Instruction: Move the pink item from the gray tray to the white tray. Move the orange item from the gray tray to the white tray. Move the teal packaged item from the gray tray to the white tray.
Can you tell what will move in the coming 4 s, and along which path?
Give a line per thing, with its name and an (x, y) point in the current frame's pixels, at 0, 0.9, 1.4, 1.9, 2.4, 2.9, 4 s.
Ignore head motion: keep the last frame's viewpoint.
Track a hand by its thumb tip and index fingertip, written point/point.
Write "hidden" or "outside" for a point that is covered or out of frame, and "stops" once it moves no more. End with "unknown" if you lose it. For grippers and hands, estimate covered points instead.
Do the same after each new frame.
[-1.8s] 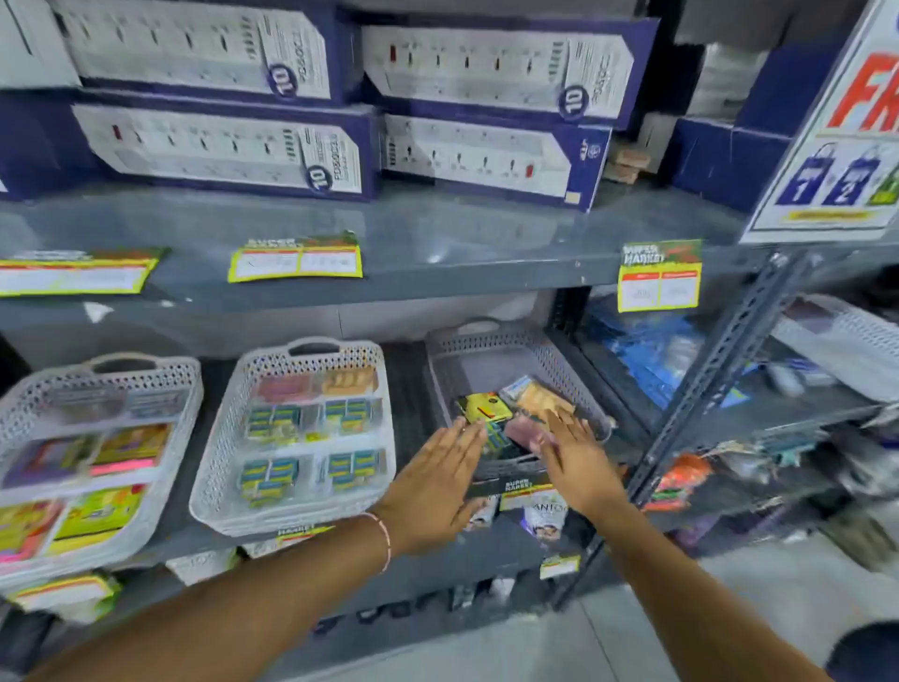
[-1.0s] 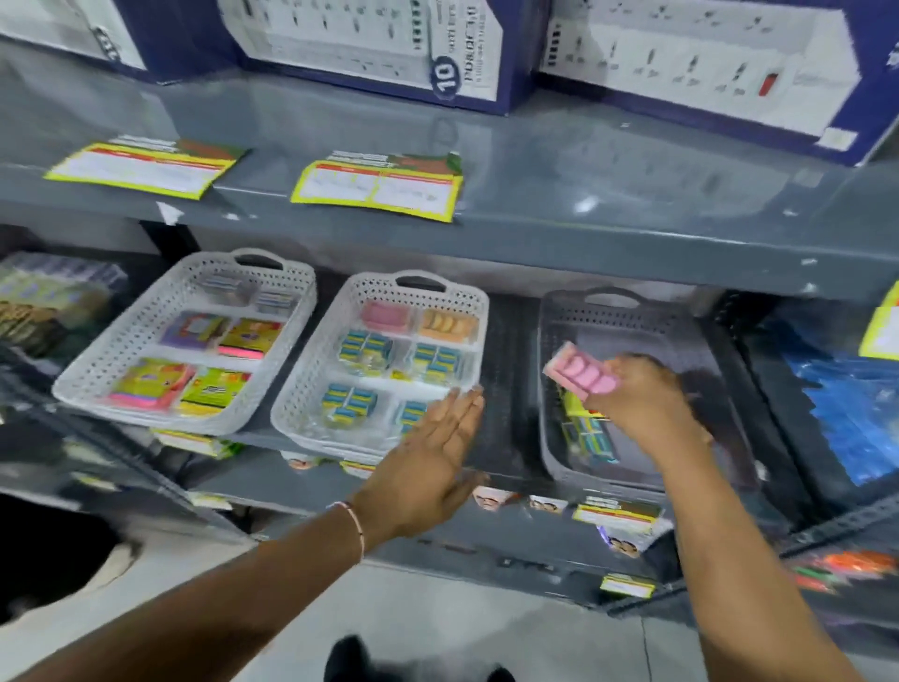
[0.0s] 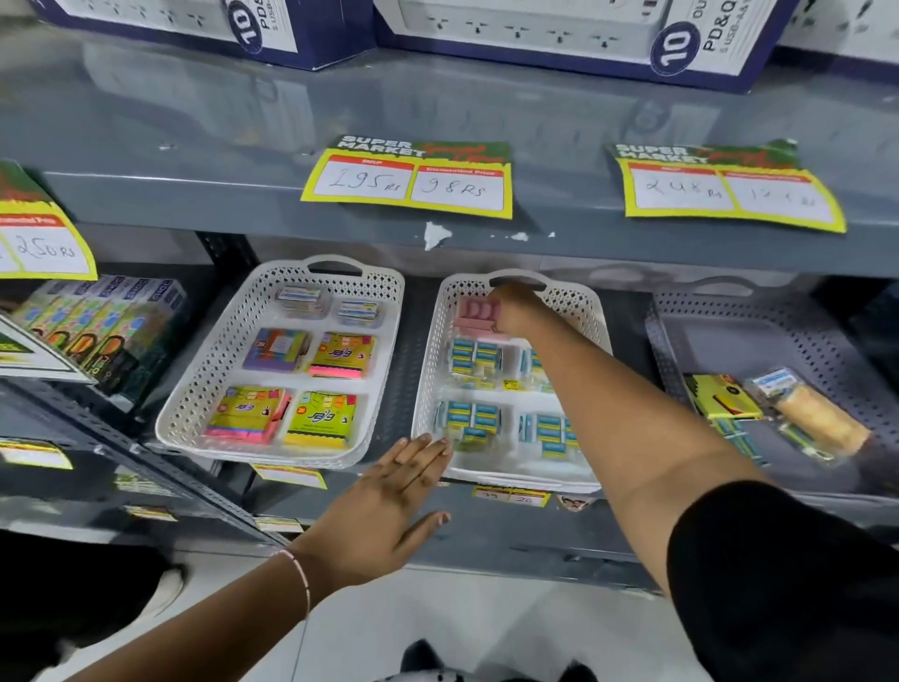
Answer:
orange plastic pack: (822, 419) (875, 415) (771, 348) (554, 319) (546, 319) (555, 321) (555, 321)
teal striped clear pack: (740, 440) (740, 440) (740, 440) (740, 440) (740, 440) (740, 440) (781, 418)
left hand: (445, 512)/(448, 446) (666, 546)/(643, 478) (601, 513)/(575, 443) (485, 524)/(471, 448) (486, 526)/(473, 447) (567, 516)/(550, 440) (686, 518)/(660, 444)
right hand: (498, 304)/(491, 312) (806, 444)/(820, 427) (728, 381)/(727, 351) (558, 337)/(553, 321) (558, 337)/(559, 317) (634, 330)/(638, 304) (778, 448)/(804, 453)

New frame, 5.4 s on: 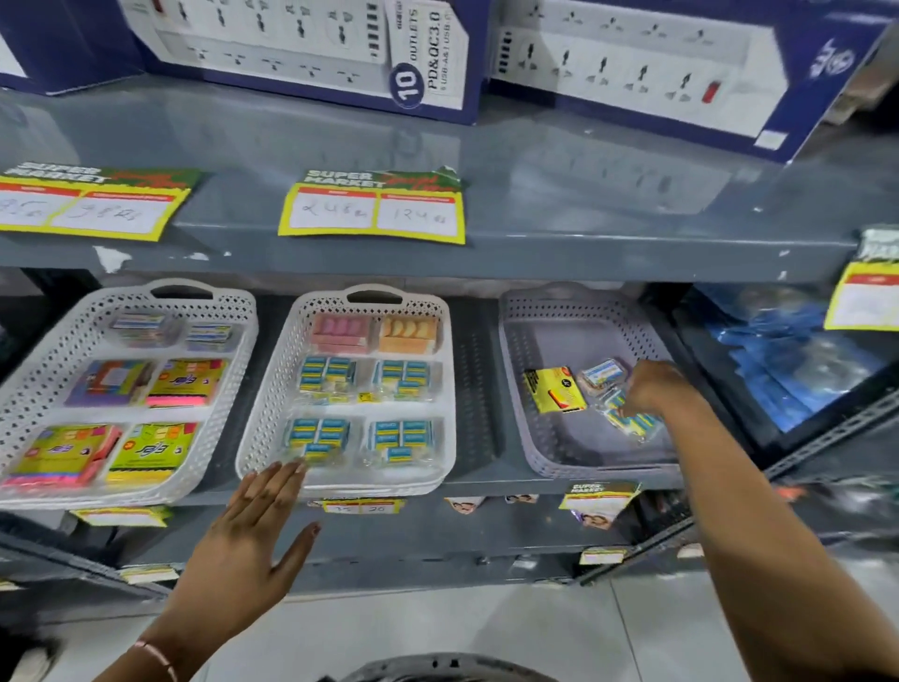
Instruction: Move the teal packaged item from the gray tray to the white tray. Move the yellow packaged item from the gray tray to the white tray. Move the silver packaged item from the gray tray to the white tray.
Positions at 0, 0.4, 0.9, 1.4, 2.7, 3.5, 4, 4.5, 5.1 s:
teal striped clear pack: (629, 415) (627, 409) (350, 394) (303, 438) (312, 439) stops
yellow sticky note pack: (555, 389) (555, 389) (555, 389) (555, 389) (554, 372) (125, 435) (148, 452) stops
small silver clear pack: (604, 374) (604, 374) (604, 374) (604, 374) (604, 374) (604, 374) (604, 374) (604, 374) (584, 375)
left hand: (316, 529)/(304, 470) (319, 527)/(302, 471) (292, 517)/(290, 477) (290, 528)/(289, 477) (306, 521)/(298, 472) (34, 543)/(40, 480) (27, 549)/(42, 487) (109, 513)/(124, 470) (412, 508)/(405, 475)
right hand: (627, 417)/(635, 389) (618, 428)/(637, 413) (360, 401)/(368, 389) (313, 445)/(343, 429) (552, 394)/(577, 371) (138, 422)/(140, 401) (173, 430)/(180, 414) (198, 404)/(177, 389) (598, 382)/(589, 354)

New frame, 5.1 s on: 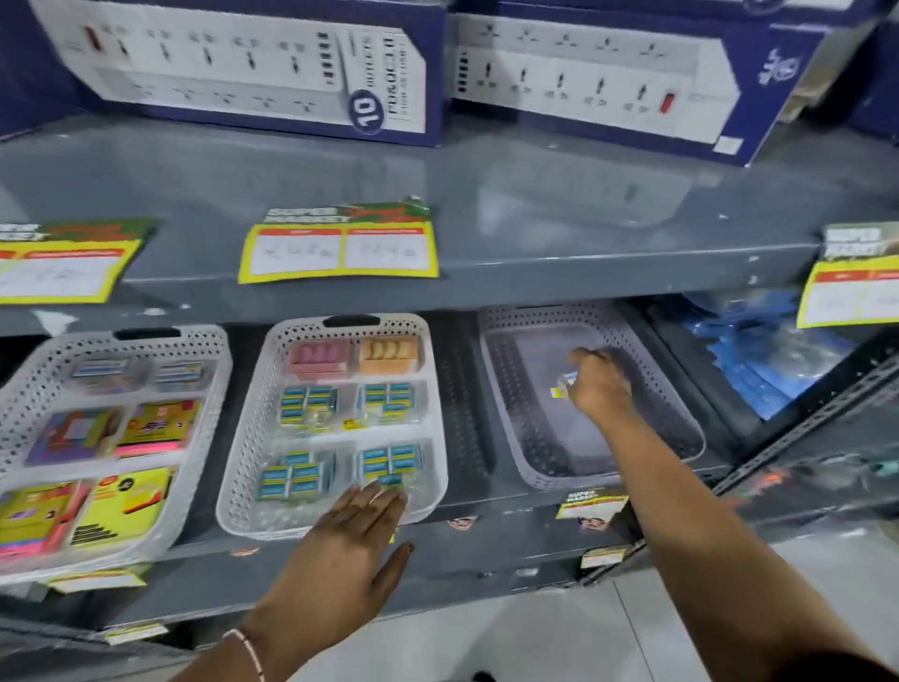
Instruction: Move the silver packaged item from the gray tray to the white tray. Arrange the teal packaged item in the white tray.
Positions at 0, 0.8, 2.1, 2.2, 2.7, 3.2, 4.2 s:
small silver clear pack: (569, 380) (418, 330) (169, 371) (172, 371) (159, 370) (127, 375) (133, 373)
left hand: (408, 540)/(398, 504) (212, 550)/(213, 514) outside outside outside outside (248, 562)/(262, 521)
right hand: (583, 388)/(572, 360) (397, 366)/(405, 331) (170, 350)/(163, 352) (172, 360)/(179, 357) (176, 386)/(182, 360) (143, 381)/(165, 343) (333, 493)/(337, 427)

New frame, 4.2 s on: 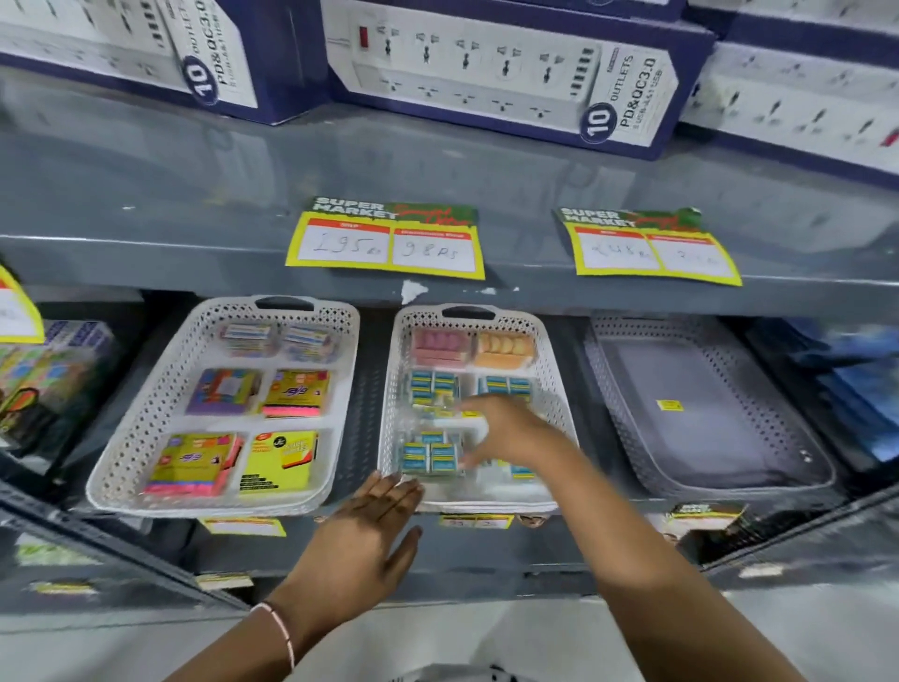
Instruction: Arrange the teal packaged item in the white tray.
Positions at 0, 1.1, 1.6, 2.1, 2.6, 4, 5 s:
teal striped clear pack: (428, 454) (425, 436) (434, 448) (440, 451) (438, 450) stops
left hand: (417, 527)/(415, 492) (414, 530)/(418, 476) (424, 456)/(418, 395) (430, 482)/(422, 435) (430, 481)/(427, 430) (406, 465)/(374, 422) (423, 497)/(397, 443)
right hand: (473, 475)/(467, 413) (425, 426)/(429, 398) (462, 480)/(449, 432) (446, 428)/(440, 438) (481, 433)/(483, 405) (473, 381)/(467, 364) (457, 421)/(454, 421)

